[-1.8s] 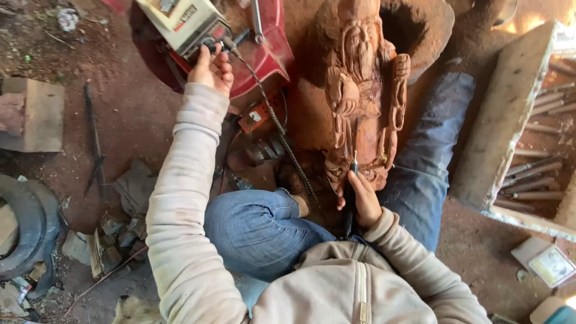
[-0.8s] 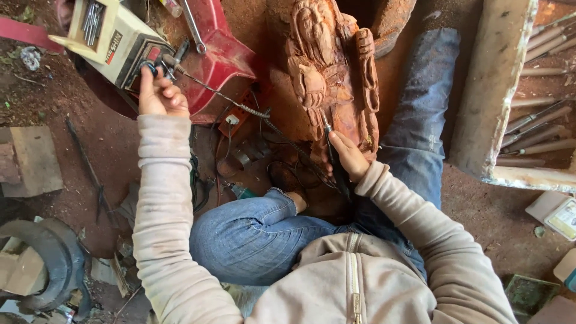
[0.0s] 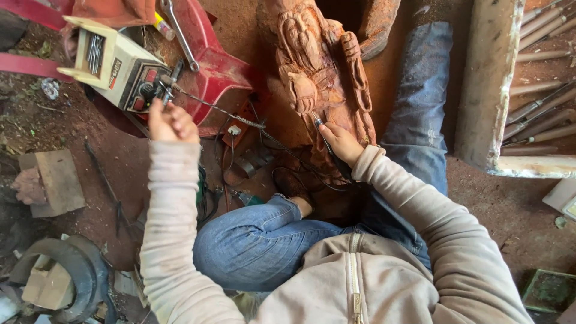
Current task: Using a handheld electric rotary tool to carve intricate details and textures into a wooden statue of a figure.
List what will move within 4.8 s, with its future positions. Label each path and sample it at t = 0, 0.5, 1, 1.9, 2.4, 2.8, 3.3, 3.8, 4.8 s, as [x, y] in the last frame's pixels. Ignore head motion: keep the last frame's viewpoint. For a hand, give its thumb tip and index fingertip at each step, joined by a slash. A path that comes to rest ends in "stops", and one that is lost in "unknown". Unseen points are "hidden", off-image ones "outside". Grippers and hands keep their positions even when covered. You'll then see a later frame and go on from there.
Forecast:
left hand: [153, 97]/[166, 106] [335, 172]/[329, 165] [345, 162]/[331, 146] [343, 160]/[334, 146] [347, 159]/[340, 147] [345, 159]/[339, 149] [345, 160]/[339, 148] [345, 161]/[338, 147] [346, 174]/[335, 157]
right hand: [319, 126]/[318, 134] [317, 126]/[317, 131] [316, 126]/[316, 135] [315, 125]/[318, 135] [314, 126]/[317, 138] [313, 125]/[317, 137] [313, 126]/[317, 138] [318, 123]/[319, 135] [320, 135]/[323, 147]

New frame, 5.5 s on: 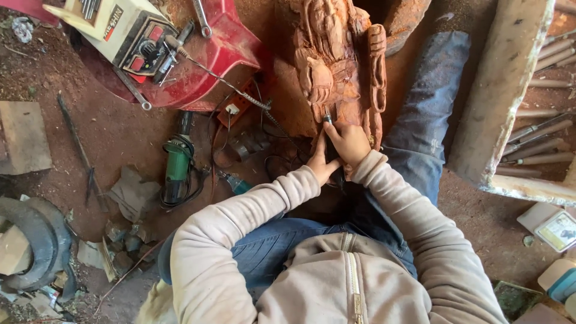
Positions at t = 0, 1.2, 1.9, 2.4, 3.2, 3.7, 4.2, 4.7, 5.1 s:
black rotary tool handpiece: [331, 148] [332, 147] [333, 148] [335, 154] [320, 174] [320, 175] [316, 175] [315, 180] [316, 181]
thin metal carving bit: [327, 110] [325, 107] [327, 106] [326, 114] [331, 140] [333, 142] [334, 144] [336, 155] [335, 152]
left hand: [347, 152]/[330, 124] [343, 150]/[324, 123] [341, 152]/[325, 123] [354, 156]/[332, 131] [323, 191]/[316, 161] [323, 190]/[319, 159] [314, 190]/[316, 156] [311, 197]/[318, 164] [314, 197]/[317, 165]
right hand: [324, 125]/[331, 135] [325, 122]/[331, 133] [327, 121]/[330, 129] [326, 126]/[333, 136] [322, 155]/[329, 167] [324, 154]/[330, 169] [323, 156]/[325, 170] [326, 162]/[325, 175] [323, 163]/[324, 179]

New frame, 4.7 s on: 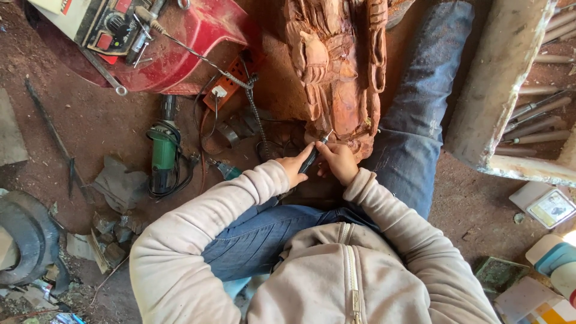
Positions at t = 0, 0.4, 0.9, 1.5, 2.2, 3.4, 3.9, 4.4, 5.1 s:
black rotary tool handpiece: [308, 161] [309, 162] [309, 165] [311, 165] [312, 164] [314, 163] [311, 145] stops
thin metal carving bit: [329, 133] [328, 130] [327, 130] [326, 129] [324, 127] [329, 127] [322, 107] [325, 109] [323, 104]
left hand: [304, 178]/[310, 144] [307, 178]/[309, 145] [311, 180]/[311, 147] [316, 180]/[312, 146] [316, 178]/[312, 146] [317, 179]/[313, 145] [312, 162]/[307, 129] [312, 162]/[309, 127] [312, 158]/[308, 123]
right hand: [318, 141]/[317, 155] [315, 142]/[317, 159] [317, 142]/[320, 161] [317, 142]/[321, 160] [317, 142]/[320, 157] [320, 141]/[324, 159] [315, 124]/[317, 136] [313, 124]/[317, 138] [313, 120]/[316, 133]

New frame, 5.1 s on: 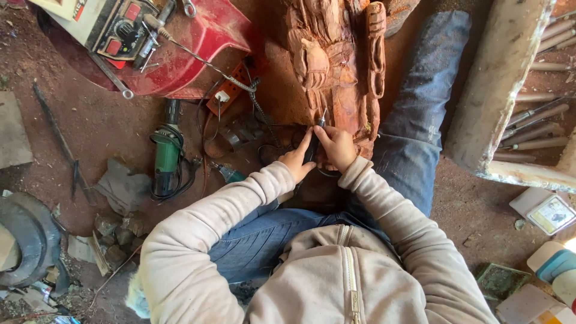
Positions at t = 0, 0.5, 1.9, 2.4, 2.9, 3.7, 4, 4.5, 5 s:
black rotary tool handpiece: [311, 149] [312, 150] [330, 136] [334, 135] [335, 148] [316, 172] [301, 164] [353, 148] [347, 121]
thin metal carving bit: [324, 112] [326, 113] [316, 97] [320, 97] [319, 114] [344, 134] [327, 119] [406, 64] [375, 16]
left hand: [313, 165]/[309, 130] [313, 165]/[310, 131] [340, 149]/[316, 123] [345, 142]/[323, 119] [351, 154]/[329, 131] [324, 195]/[317, 153] [314, 190]/[297, 137] [176, 14]/[182, 14] [151, 22]/[170, 9]
right hand: [314, 127]/[317, 141] [316, 129]/[320, 142] [319, 115]/[331, 124] [321, 117]/[338, 124] [322, 128]/[341, 138] [326, 155]/[324, 163] [300, 159]/[305, 159] [366, 118]/[362, 116] [361, 83]/[351, 90]

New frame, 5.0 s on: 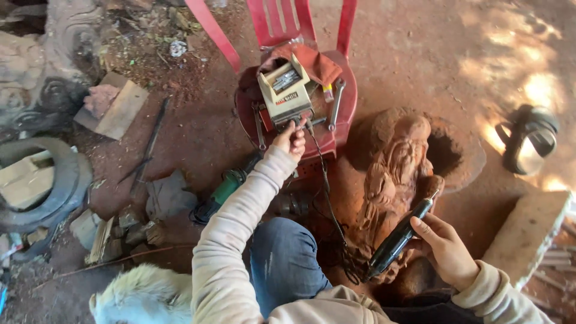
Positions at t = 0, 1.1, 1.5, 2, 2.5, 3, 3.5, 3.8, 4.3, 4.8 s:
black rotary tool handpiece: [399, 238] [419, 233] [422, 232] [426, 229] [429, 231] [442, 236] [441, 238] [439, 235] [423, 224] [453, 242]
thin metal carving bit: [436, 193] [462, 188] [468, 188] [475, 185] [481, 189] [499, 194] [499, 196] [493, 192] [471, 181] [490, 201]
left hand: [290, 122]/[303, 120] [294, 119]/[296, 131] [295, 114]/[297, 122] [302, 118]/[308, 124] [276, 67]/[276, 74] [281, 66]/[279, 65] [283, 67]/[277, 68] [294, 80]/[294, 74] [398, 242]/[417, 242] [432, 279]/[421, 264]
right hand: [417, 222]/[407, 222] [441, 213]/[425, 215] [444, 213]/[431, 214] [449, 212]/[436, 213] [456, 213]/[439, 214] [471, 218]/[452, 219] [470, 220]/[452, 219] [463, 217]/[446, 216] [436, 216]/[428, 206] [446, 264]/[434, 266]

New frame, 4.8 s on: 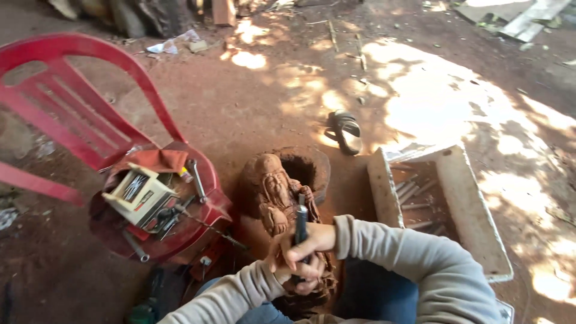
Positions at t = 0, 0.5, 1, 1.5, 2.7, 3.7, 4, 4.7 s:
black rotary tool handpiece: [301, 238] [287, 222] [302, 217] [298, 243] [302, 239] [294, 238] stops
thin metal carving bit: [301, 198] [286, 203] [272, 208] [258, 213] [242, 204] [247, 208] [249, 209] hidden
left hand: [313, 275]/[301, 269] [302, 242]/[299, 249] [270, 216]/[267, 206] [253, 204]/[253, 205] [251, 210]/[249, 197] [260, 208]/[257, 201] [261, 209]/[259, 202] [269, 212]/[269, 204]
right hand: [292, 259]/[295, 265] [269, 233]/[267, 238] [289, 225]/[292, 230] [279, 252]/[294, 254] [283, 248]/[291, 246] [275, 255]/[291, 256] [275, 254]/[293, 255] [274, 249]/[290, 251]

